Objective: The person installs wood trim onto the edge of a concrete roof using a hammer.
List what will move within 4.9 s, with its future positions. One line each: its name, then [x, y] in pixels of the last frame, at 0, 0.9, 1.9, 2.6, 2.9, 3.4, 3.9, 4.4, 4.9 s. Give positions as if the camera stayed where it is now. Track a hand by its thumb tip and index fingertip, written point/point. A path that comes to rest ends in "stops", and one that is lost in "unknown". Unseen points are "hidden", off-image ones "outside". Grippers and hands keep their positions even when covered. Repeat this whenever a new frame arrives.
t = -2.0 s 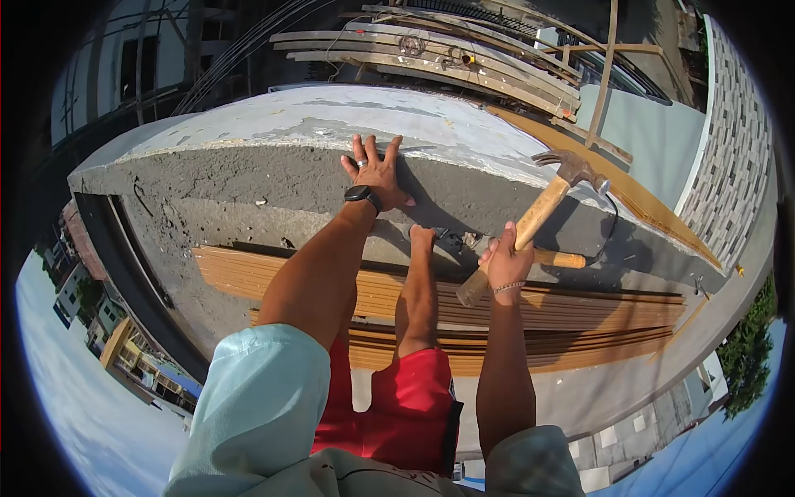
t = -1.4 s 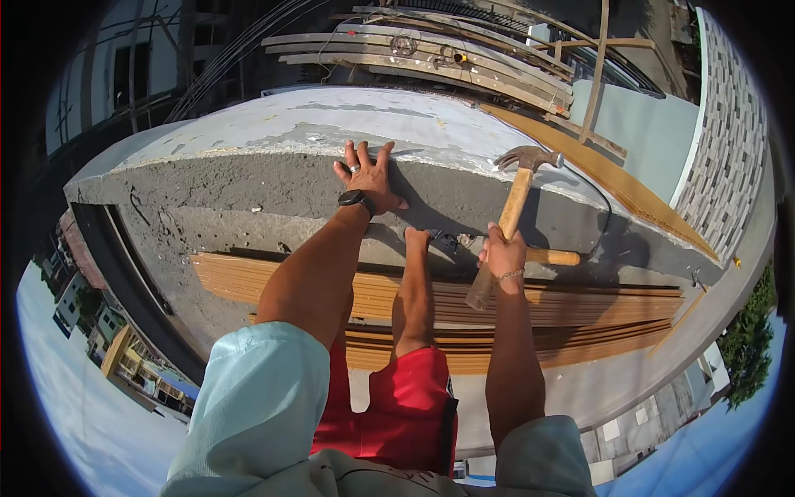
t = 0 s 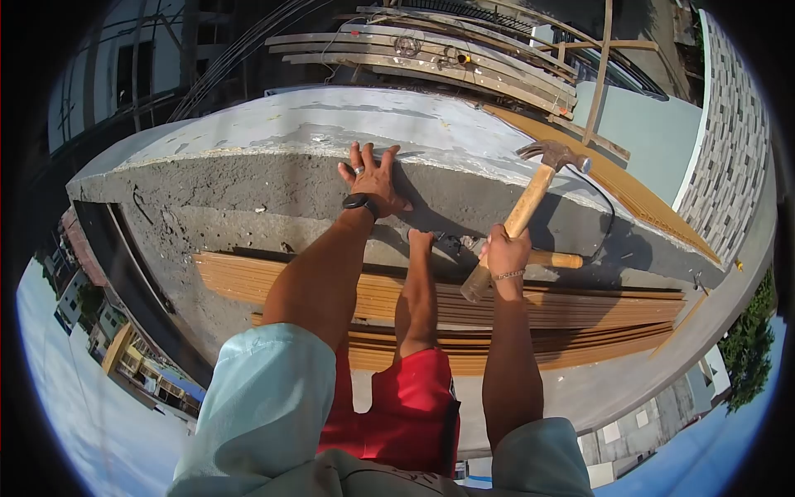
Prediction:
claw hammer with wooden handle: [524, 210] [515, 198] [517, 194] [509, 200] [515, 190] [507, 175] [504, 176] [528, 187] [537, 201]
right hand: [491, 224]/[495, 226] [500, 213]/[505, 217] [501, 201]/[507, 209] [498, 202]/[502, 209] [501, 197]/[503, 208] [496, 175]/[499, 192] [492, 178]/[495, 192] [519, 195]/[522, 207] [524, 205]/[528, 217]

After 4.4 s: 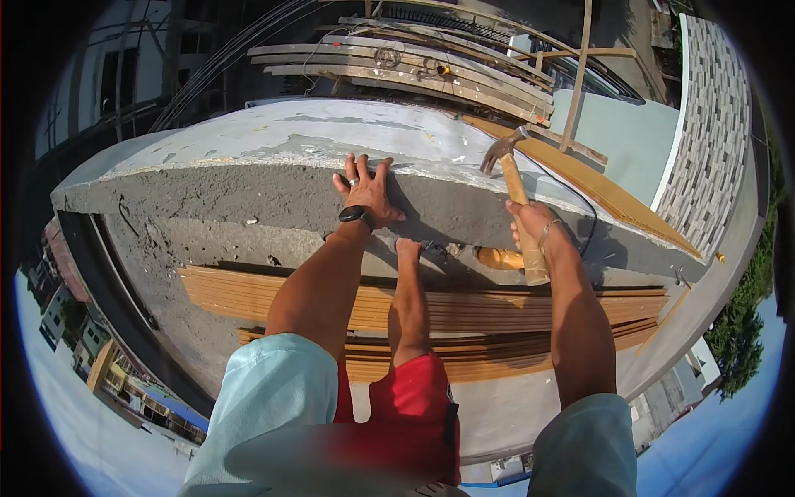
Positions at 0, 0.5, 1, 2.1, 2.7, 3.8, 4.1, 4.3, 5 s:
claw hammer with wooden handle: [517, 195] [525, 208] [524, 211] [508, 201] [516, 211] [518, 220] [520, 212] [516, 212] [519, 206]
right hand: [509, 203]/[511, 214] [514, 212]/[517, 223] [512, 215]/[514, 225] [494, 206]/[498, 216] [496, 216]/[497, 223] [513, 215]/[512, 226] [508, 209]/[510, 220] [509, 210]/[510, 221] [499, 212]/[503, 221]

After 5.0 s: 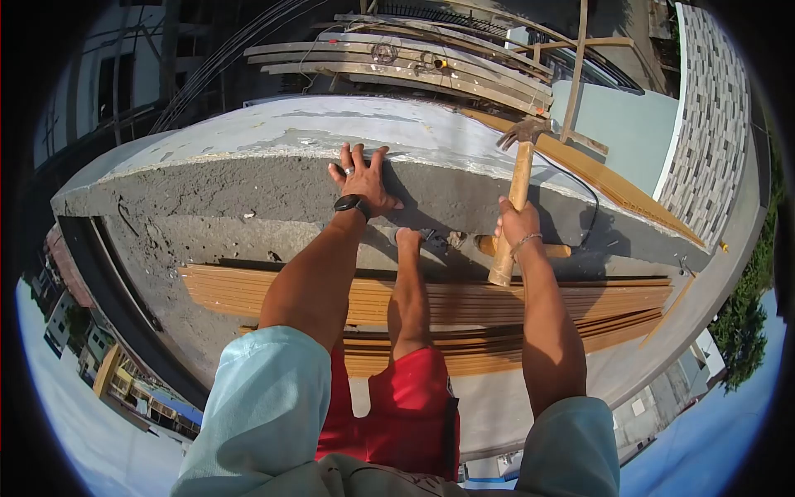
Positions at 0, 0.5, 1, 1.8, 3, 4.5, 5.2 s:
claw hammer with wooden handle: [518, 191] [515, 191] [522, 201] [520, 210] [523, 204] [524, 193] [525, 205]
right hand: [498, 198]/[503, 208] [503, 193]/[506, 203] [501, 207]/[505, 214] [493, 220]/[497, 226] [504, 209]/[505, 218] [508, 197]/[511, 208] [510, 210]/[515, 219]

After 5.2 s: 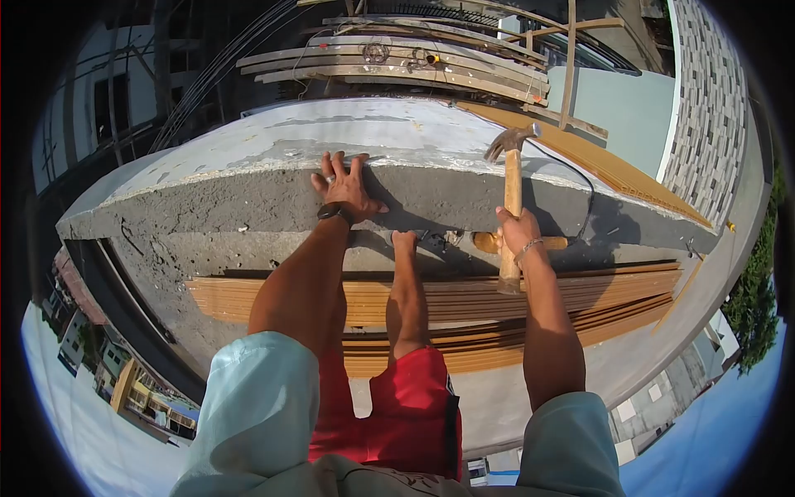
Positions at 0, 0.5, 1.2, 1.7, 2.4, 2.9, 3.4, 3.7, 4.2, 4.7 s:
claw hammer with wooden handle: [512, 199] [509, 206] [519, 199] [522, 198] [517, 199] [514, 201] [512, 202] [498, 219] [394, 298] [381, 305]
left hand: [382, 212]/[363, 157] [381, 211]/[364, 156] [382, 213]/[362, 158] [382, 212]/[362, 158] [382, 211]/[363, 158] [382, 211]/[363, 158] [383, 211]/[364, 158] [384, 208]/[359, 152] [420, 312]/[410, 285] [404, 339]/[396, 307]
right hand: [497, 206]/[503, 214] [490, 217]/[495, 224] [498, 205]/[501, 216] [501, 205]/[504, 215] [502, 204]/[503, 213] [499, 205]/[500, 213] [502, 207]/[505, 215] [476, 234]/[481, 242] [360, 342]/[393, 300] [349, 354]/[402, 326]

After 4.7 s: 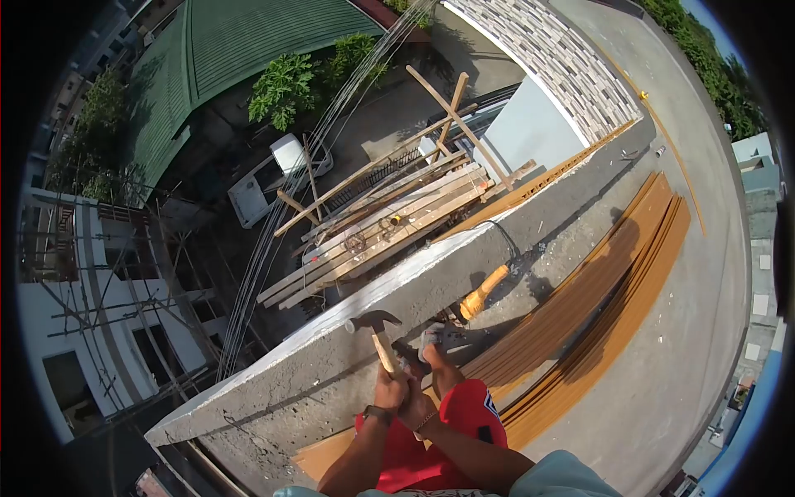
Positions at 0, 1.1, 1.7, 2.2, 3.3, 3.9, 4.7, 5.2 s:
claw hammer with wooden handle: [388, 360] [402, 351] [449, 291] [432, 283] [432, 280] [440, 284] [433, 302] [415, 274]
left hand: [408, 371]/[397, 359] [412, 350]/[407, 346] [463, 296]/[454, 296] [441, 288]/[429, 288] [445, 281]/[434, 284] [451, 286]/[441, 289] [448, 303]/[437, 303] [422, 265]/[415, 277]
right hand: [389, 399]/[409, 369] [528, 330]/[530, 327] [490, 228]/[491, 219] stops

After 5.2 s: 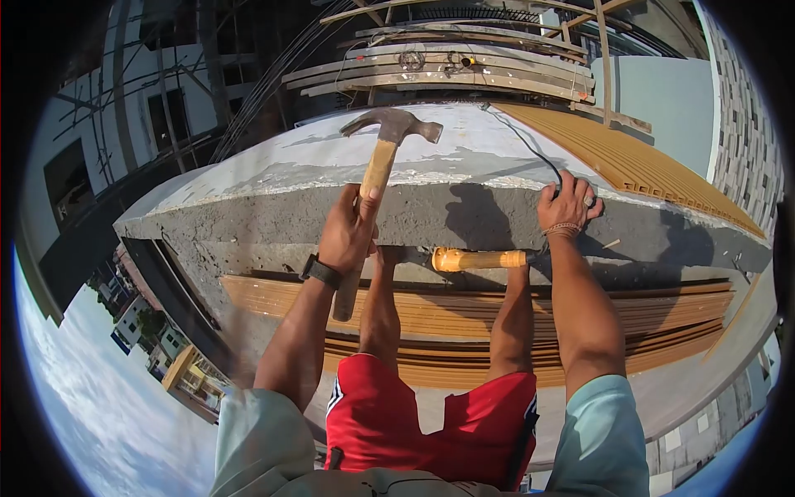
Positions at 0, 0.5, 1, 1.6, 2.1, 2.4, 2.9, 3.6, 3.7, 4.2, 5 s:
claw hammer with wooden handle: [369, 199] [382, 198] [388, 200] [387, 199] [389, 203] [387, 200] [390, 207] [391, 217] [383, 209] [387, 209] [401, 210]
left hand: [385, 194]/[371, 199] [384, 198]/[364, 202] [394, 204]/[375, 208] [400, 195]/[380, 203] [403, 211]/[381, 213] [398, 205]/[376, 206] [394, 209]/[371, 210] [401, 221]/[381, 225] [396, 211]/[375, 215] [408, 208]/[384, 213] [414, 211]/[392, 215]

